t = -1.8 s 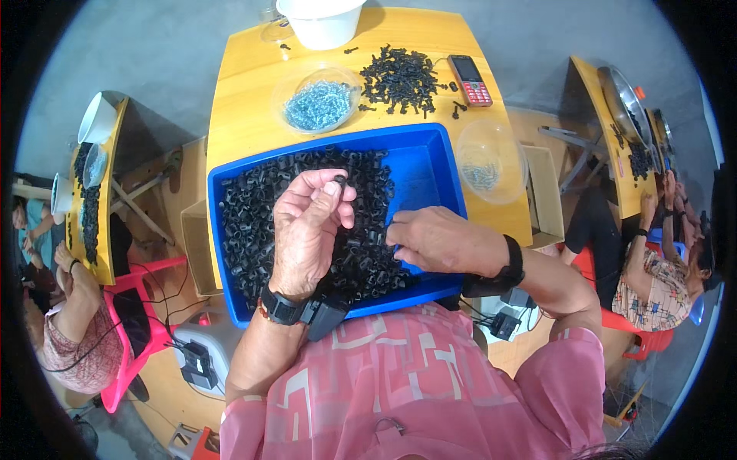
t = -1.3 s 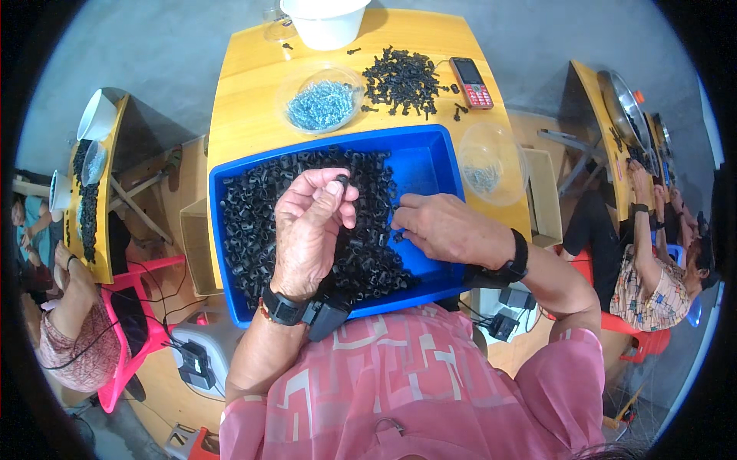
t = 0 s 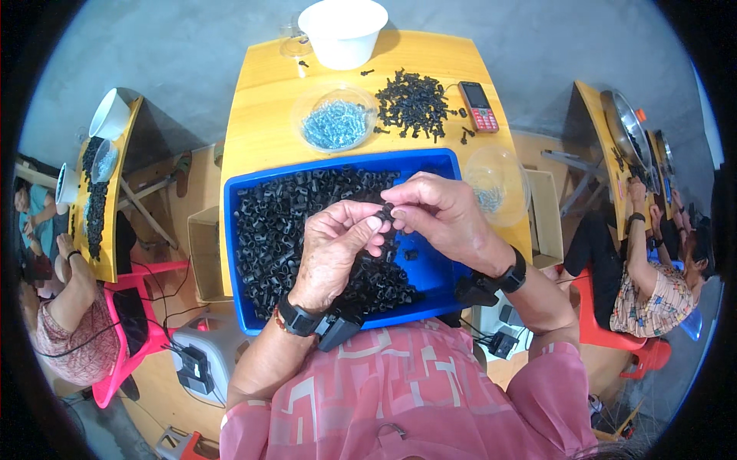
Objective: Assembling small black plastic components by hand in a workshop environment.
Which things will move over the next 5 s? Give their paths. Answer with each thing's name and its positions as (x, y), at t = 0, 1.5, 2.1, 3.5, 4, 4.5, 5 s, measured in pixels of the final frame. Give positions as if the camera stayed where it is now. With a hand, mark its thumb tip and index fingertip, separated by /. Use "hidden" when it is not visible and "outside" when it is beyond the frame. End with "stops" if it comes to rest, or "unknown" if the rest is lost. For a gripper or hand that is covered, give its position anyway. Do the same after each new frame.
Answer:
small black plastic clip: hidden (381, 213) (384, 218) (298, 203) hidden hidden hidden
small black plastic piece: (389, 208) (392, 222) (392, 224) hidden hidden hidden hidden
small black plastic clip: hidden hidden hidden (405, 228) (404, 243) (381, 234) (396, 219)
right hand: (399, 210)/(389, 202) (386, 235)/(384, 205) (385, 237)/(399, 221) (419, 255)/(417, 249) (412, 249)/(408, 238) (388, 246)/(394, 231) (460, 204)/(462, 198)

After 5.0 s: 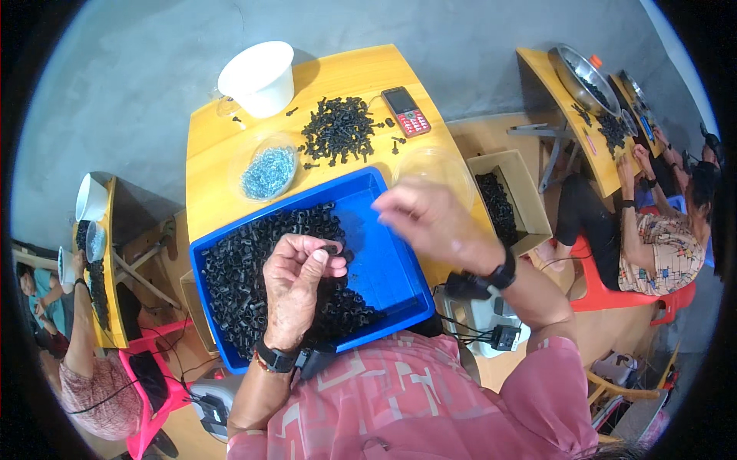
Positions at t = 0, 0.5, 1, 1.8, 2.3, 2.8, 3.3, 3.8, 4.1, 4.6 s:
tiny metal spring: hidden hidden (414, 191) (366, 208) (355, 202) (345, 220) (333, 232) (324, 243) stops
right hand: (388, 220)/(389, 213) (425, 194)/(423, 191) (423, 195)/(424, 189) (375, 210)/(377, 202) (364, 207)/(360, 199) (351, 218)/(338, 214) (339, 229)/(329, 225) (330, 243)/(321, 237) stops

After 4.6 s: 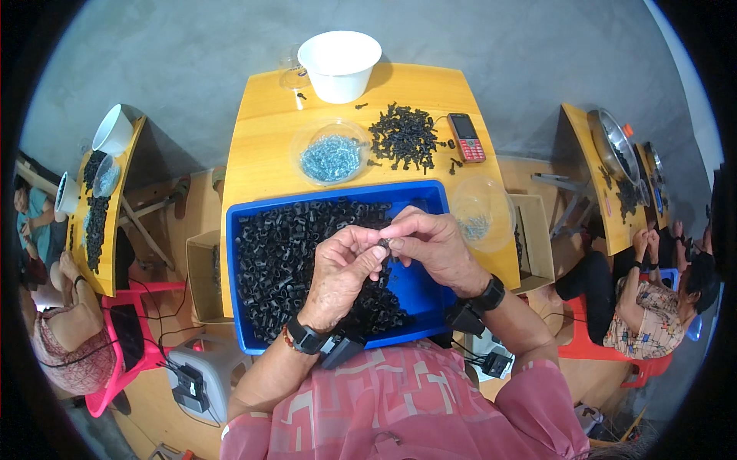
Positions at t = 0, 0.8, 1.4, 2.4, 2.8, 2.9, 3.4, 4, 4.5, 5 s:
small black plastic clip: (385, 245) (374, 240) (342, 220) (375, 240) (376, 238) (375, 238) (374, 239) (378, 236) stops
small black plastic piece: hidden hidden hidden (378, 233) (379, 234) (379, 234) (378, 236) (386, 245) (392, 248) hidden
left hand: (382, 248)/(380, 241) (371, 242)/(373, 236) (338, 223)/(340, 218) (373, 244)/(374, 234) (375, 243)/(373, 234) (375, 244)/(374, 235) (374, 244)/(371, 236) (372, 240)/(372, 240) (378, 244)/(378, 243) (379, 249)/(378, 249)
right hand: (393, 244)/(386, 233) (396, 248)/(390, 240) (402, 301)/(399, 293) (385, 235)/(381, 223) (388, 237)/(381, 225) (387, 237)/(381, 226) (384, 240)/(379, 230) (383, 259)/(378, 222) (380, 257)/(389, 238) (384, 263)/(382, 234)

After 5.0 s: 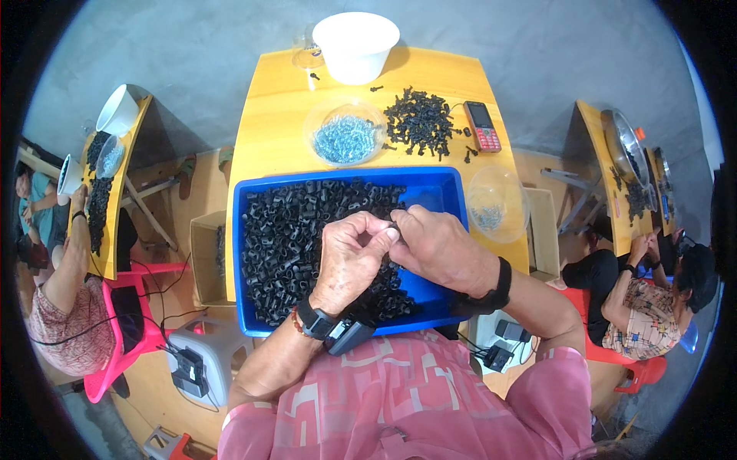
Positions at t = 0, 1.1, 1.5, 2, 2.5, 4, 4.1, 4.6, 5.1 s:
small black plastic clip: hidden (408, 241) (408, 239) (383, 255) (404, 233) (400, 237) (399, 237) (401, 235) (403, 232)
tiny metal spring: hidden hidden hidden hidden hidden hidden hidden (481, 194) (440, 206)
left hand: (391, 234)/(391, 235) (190, 235)/(186, 227) (185, 244)/(181, 240) (376, 256)/(372, 246) (404, 235)/(406, 225) (399, 238)/(399, 229) (399, 237)/(398, 229) (401, 236)/(400, 227) (403, 234)/(403, 225)
right hand: (396, 249)/(396, 219) (417, 249)/(416, 239) (414, 245)/(413, 234) (387, 268)/(398, 250) (493, 197)/(493, 194) (482, 212)/(483, 209) (486, 205)/(487, 202) (487, 195)/(485, 193) (448, 206)/(446, 199)

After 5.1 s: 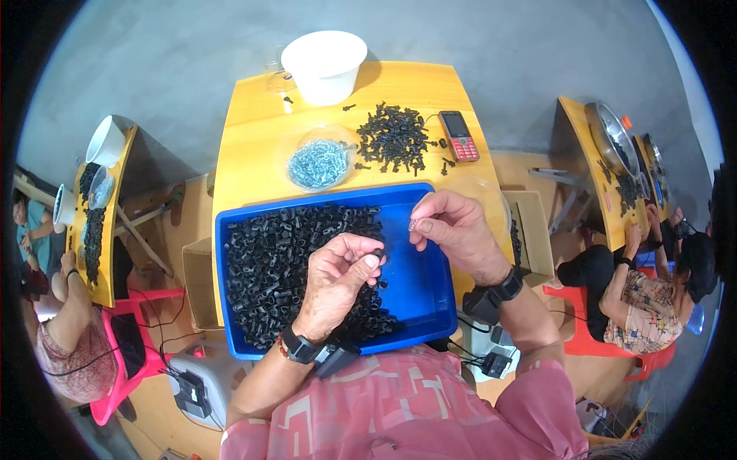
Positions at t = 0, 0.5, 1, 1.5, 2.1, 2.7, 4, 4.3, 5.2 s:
small black plastic clip: (378, 254) (376, 253) (375, 251) (376, 251) (376, 251) (380, 252) (336, 229) (342, 231) (360, 243)
tiny metal spring: (412, 225) (394, 235) (394, 241) (380, 246) (393, 238) (382, 245) hidden hidden hidden
left hand: (377, 256)/(378, 246) (374, 255)/(376, 244) (373, 253)/(375, 242) (375, 255)/(378, 247) (374, 253)/(377, 243) (376, 254)/(375, 246) (334, 233)/(333, 220) (340, 234)/(340, 222) (358, 244)/(363, 236)
right hand: (420, 225)/(418, 218) (402, 239)/(402, 227) (400, 243)/(400, 228) (386, 249)/(387, 237) (394, 240)/(392, 233) (390, 248)/(383, 237) (390, 247)/(387, 238) (390, 249)/(387, 242) (378, 241)/(375, 233)

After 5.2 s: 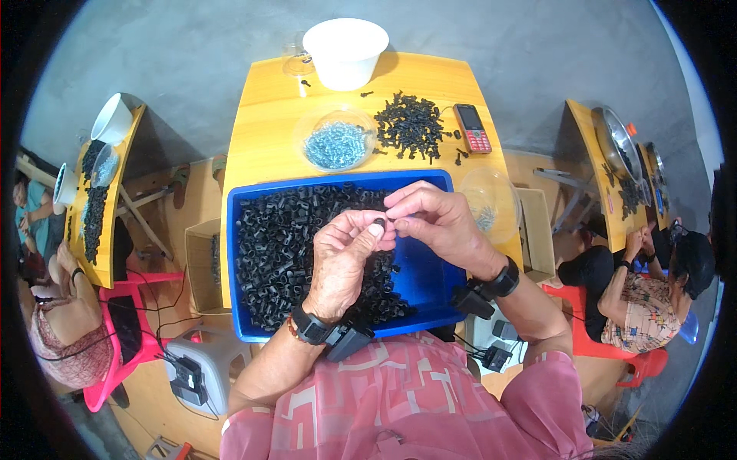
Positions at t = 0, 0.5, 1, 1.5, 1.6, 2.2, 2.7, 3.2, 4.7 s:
small black plastic clip: (379, 223) (386, 226) (390, 229) (391, 232) (392, 232) (390, 234) (394, 231) (393, 231) (365, 210)
small black plastic piece: (393, 219) (394, 219) (395, 221) hidden hidden hidden hidden (401, 237) hidden
left hand: (377, 224)/(382, 217) (386, 230)/(387, 220) (385, 234)/(389, 221) (388, 237)/(390, 225) (389, 238)/(390, 226) (386, 236)/(389, 232) (387, 233)/(390, 227) (391, 237)/(391, 236) (364, 218)/(364, 215)
right hand: (397, 223)/(394, 214) (401, 225)/(402, 214) (408, 222)/(404, 214) (410, 227)/(396, 220) (410, 227)/(396, 217) (407, 237)/(395, 221) (393, 256)/(398, 225) (393, 251)/(396, 219) (405, 221)/(408, 203)

